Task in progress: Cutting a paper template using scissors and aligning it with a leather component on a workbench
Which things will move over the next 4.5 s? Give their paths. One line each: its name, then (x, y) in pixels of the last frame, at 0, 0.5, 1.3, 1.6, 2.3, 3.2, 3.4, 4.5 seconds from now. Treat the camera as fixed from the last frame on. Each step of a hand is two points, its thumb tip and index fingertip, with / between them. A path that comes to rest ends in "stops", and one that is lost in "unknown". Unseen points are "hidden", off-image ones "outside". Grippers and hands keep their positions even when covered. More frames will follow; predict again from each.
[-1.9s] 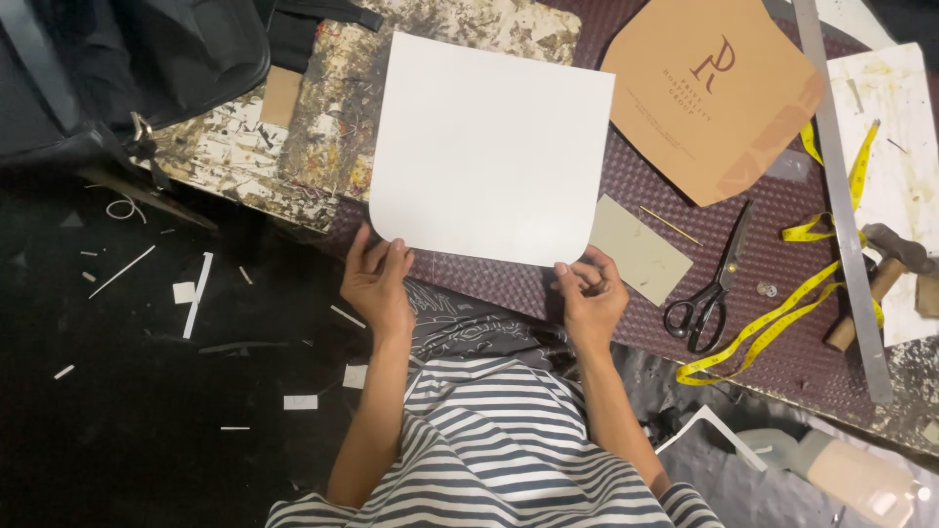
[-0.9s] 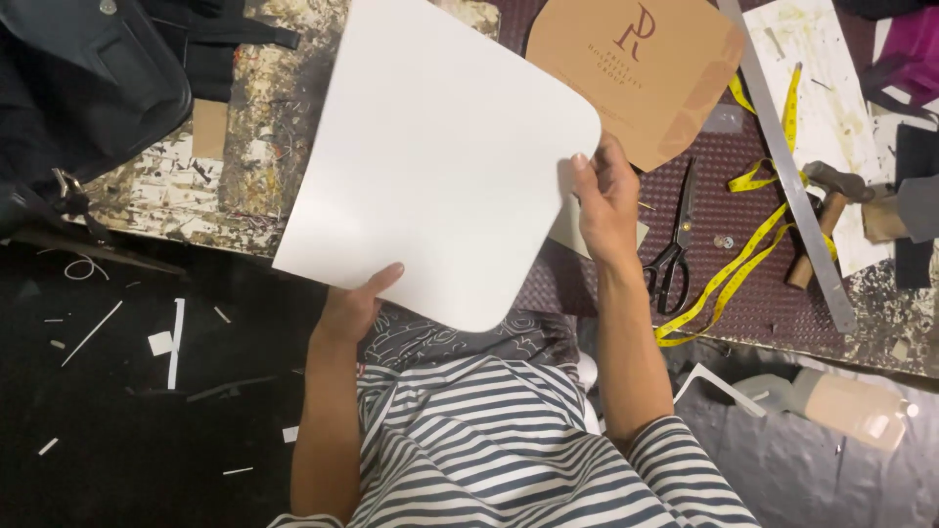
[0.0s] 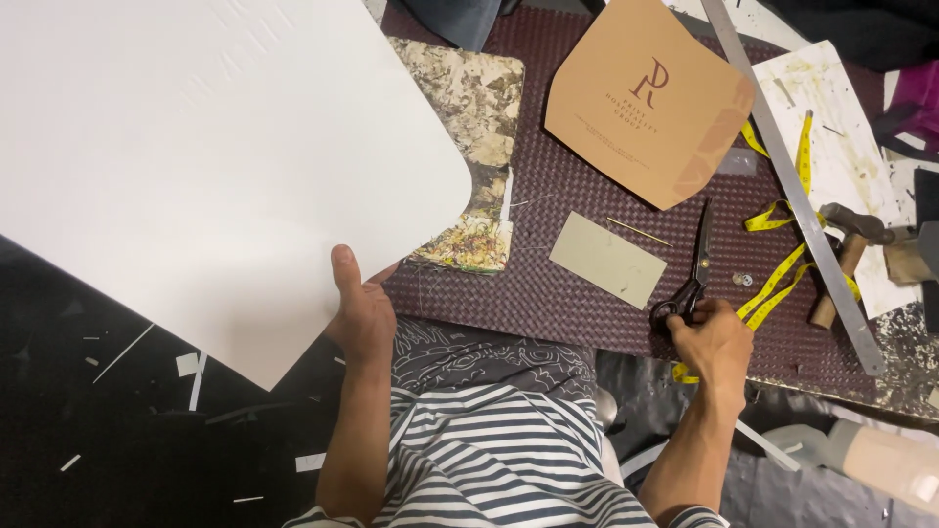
white paper sheet with rounded corners: (220, 154) (199, 176) (221, 161) (229, 160) (222, 159) (223, 153) (221, 150) (205, 132)
black scissors: (691, 279) (704, 299) (489, 242) (494, 239) stops
left hand: (350, 280)/(364, 266) (348, 273)/(378, 278) (368, 264)/(445, 258) (371, 265)/(453, 260) (387, 269)/(449, 258) (380, 271)/(434, 262) (372, 269)/(430, 263) (352, 280)/(394, 280)
right hand: (672, 320)/(695, 312) (700, 344)/(694, 322) (473, 301)/(445, 291) (478, 301)/(445, 292) (478, 303)/(452, 299) (485, 307)/(462, 301) (488, 307)/(465, 300) (491, 312)/(477, 311)

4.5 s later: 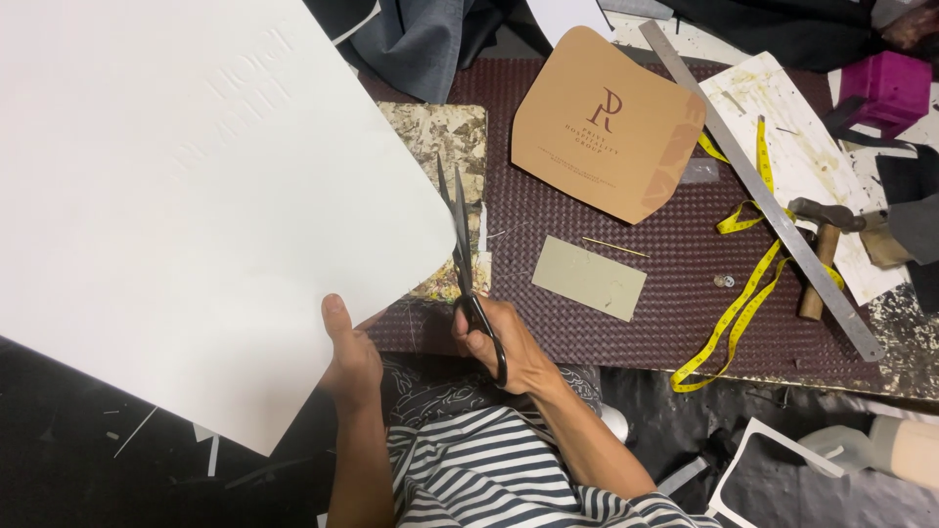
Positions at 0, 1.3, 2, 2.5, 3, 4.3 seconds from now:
white paper sheet with rounded corners: (198, 205) (190, 203) (258, 209) (384, 235) (382, 271) (359, 276)
brown card template with logo: (606, 123) (606, 123) (606, 123) (606, 123) (606, 123) (498, 179)
black scissors: (465, 271) (483, 270) (562, 207) (579, 205) (671, 254) (676, 275)
left hand: (341, 323)/(384, 319) (330, 310)/(378, 309) (360, 346)/(403, 303) (293, 385)/(339, 327) (382, 346)/(392, 341) (279, 317)/(304, 306)
right hand: (465, 337)/(457, 338) (470, 317)/(476, 339) (482, 263)/(508, 270) (528, 266)/(554, 269) (643, 286)/(658, 301) (582, 246)/(585, 236)

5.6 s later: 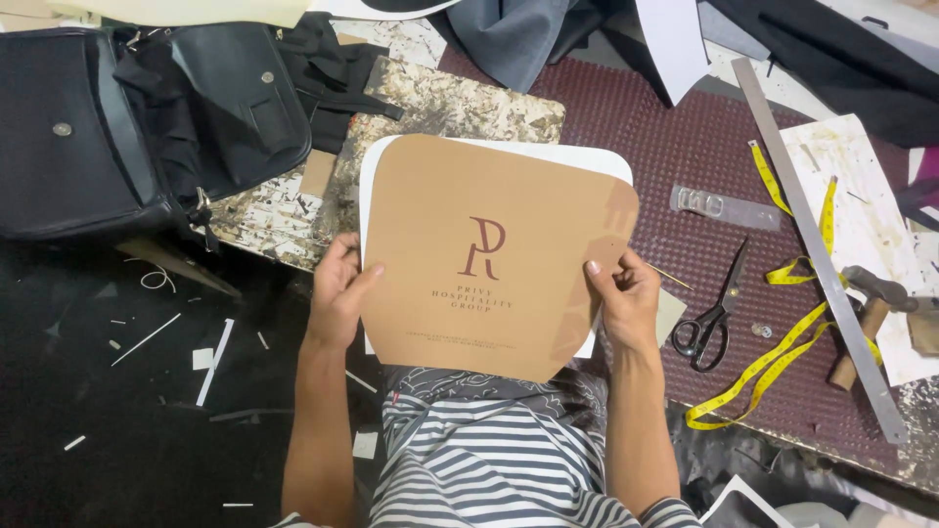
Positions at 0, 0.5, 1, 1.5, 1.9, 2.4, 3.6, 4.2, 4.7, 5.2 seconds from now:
white paper sheet with rounded corners: (371, 164) (385, 327) (388, 342) (395, 339) (400, 338) (399, 338) (395, 341) (387, 348) (387, 351) (390, 365)
brown card template with logo: (496, 257) (515, 247) (520, 258) (506, 266) (504, 265) (500, 265) (500, 268) (521, 272) (525, 271) (515, 282)
left hand: (383, 268)/(375, 243) (390, 235)/(380, 215) (394, 249)/(381, 221) (394, 256)/(376, 226) (395, 254)/(374, 225) (394, 253)/(372, 224) (394, 256)/(374, 228) (401, 259)/(385, 229) (398, 258)/(385, 229) (400, 256)/(372, 202)
right hand: (584, 260)/(590, 249) (622, 248)/(625, 243) (643, 258)/(637, 255) (645, 265)/(643, 263) (649, 268)/(642, 268) (645, 271)/(639, 272) (636, 273)/(633, 273) (646, 274)/(645, 277) (646, 271)/(647, 275) (636, 271)/(638, 273)

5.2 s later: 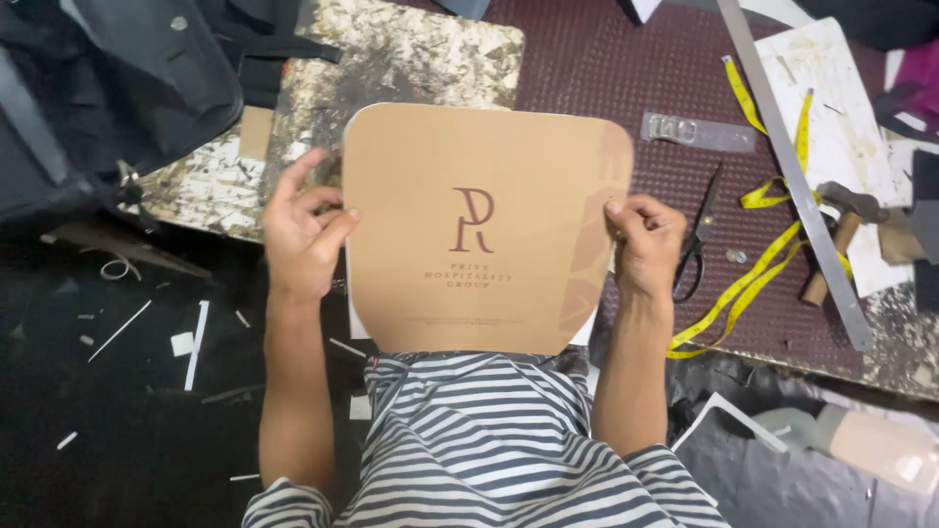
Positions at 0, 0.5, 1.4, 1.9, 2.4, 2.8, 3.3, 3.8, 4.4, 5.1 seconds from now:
white paper sheet with rounded corners: (358, 327) (339, 322) (468, 307) (412, 281) (340, 241) (335, 229) stops
brown card template with logo: (481, 227) (435, 224) (420, 178) (405, 144) (402, 124) (389, 116) stops
left hand: (353, 211)/(313, 153) (314, 209)/(271, 156) (340, 111)/(317, 67) (332, 72)/(348, 50) unknown
right hand: (608, 203)/(610, 205) (567, 203)/(583, 221) (520, 194)/(523, 205) (491, 187)/(529, 152) (504, 188)/(514, 186) stops

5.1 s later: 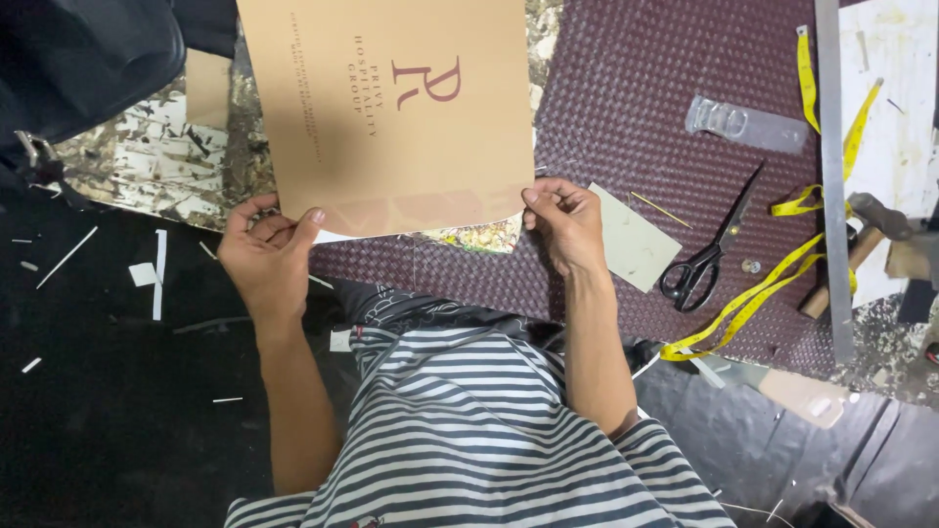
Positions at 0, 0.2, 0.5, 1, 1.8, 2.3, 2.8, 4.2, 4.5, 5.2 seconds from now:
right hand: (527, 190)/(529, 189) (525, 193)/(527, 188) (525, 192)/(528, 188) (523, 191)/(530, 188) (521, 197)/(527, 194) (515, 214)/(524, 194) stops

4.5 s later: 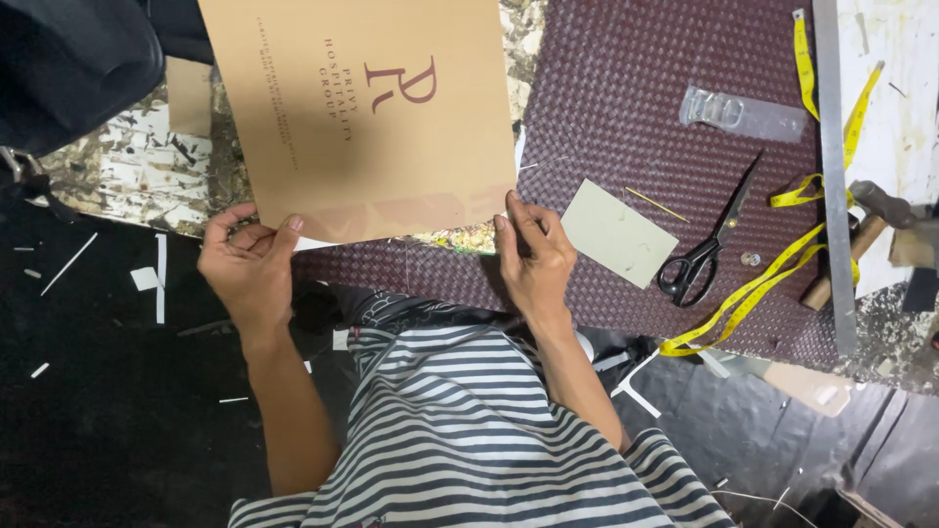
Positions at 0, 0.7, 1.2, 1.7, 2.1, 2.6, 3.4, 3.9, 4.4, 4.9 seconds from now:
white paper sheet with rounded corners: (310, 243) (314, 242) (315, 242) (314, 246) outside stops
thin golden stick: (656, 204) (656, 204) (656, 204) (656, 204) (656, 204) (656, 204) (656, 204) (653, 199) outside outside
left hand: (300, 217)/(254, 204) (296, 217)/(255, 205) (297, 218)/(255, 205) (303, 217)/(245, 205) (299, 218)/(212, 172) (468, 130)/(477, 59) (478, 122)/outside (474, 125)/outside (460, 120)/outside (449, 101)/outside
right hand: (501, 220)/(509, 197) (497, 220)/(506, 199) (500, 219)/(506, 198) (492, 207)/(507, 198) (486, 196)/(501, 167) (486, 202)/(482, 182) (577, 189)/(572, 164) (672, 207)/(670, 188) outside outside

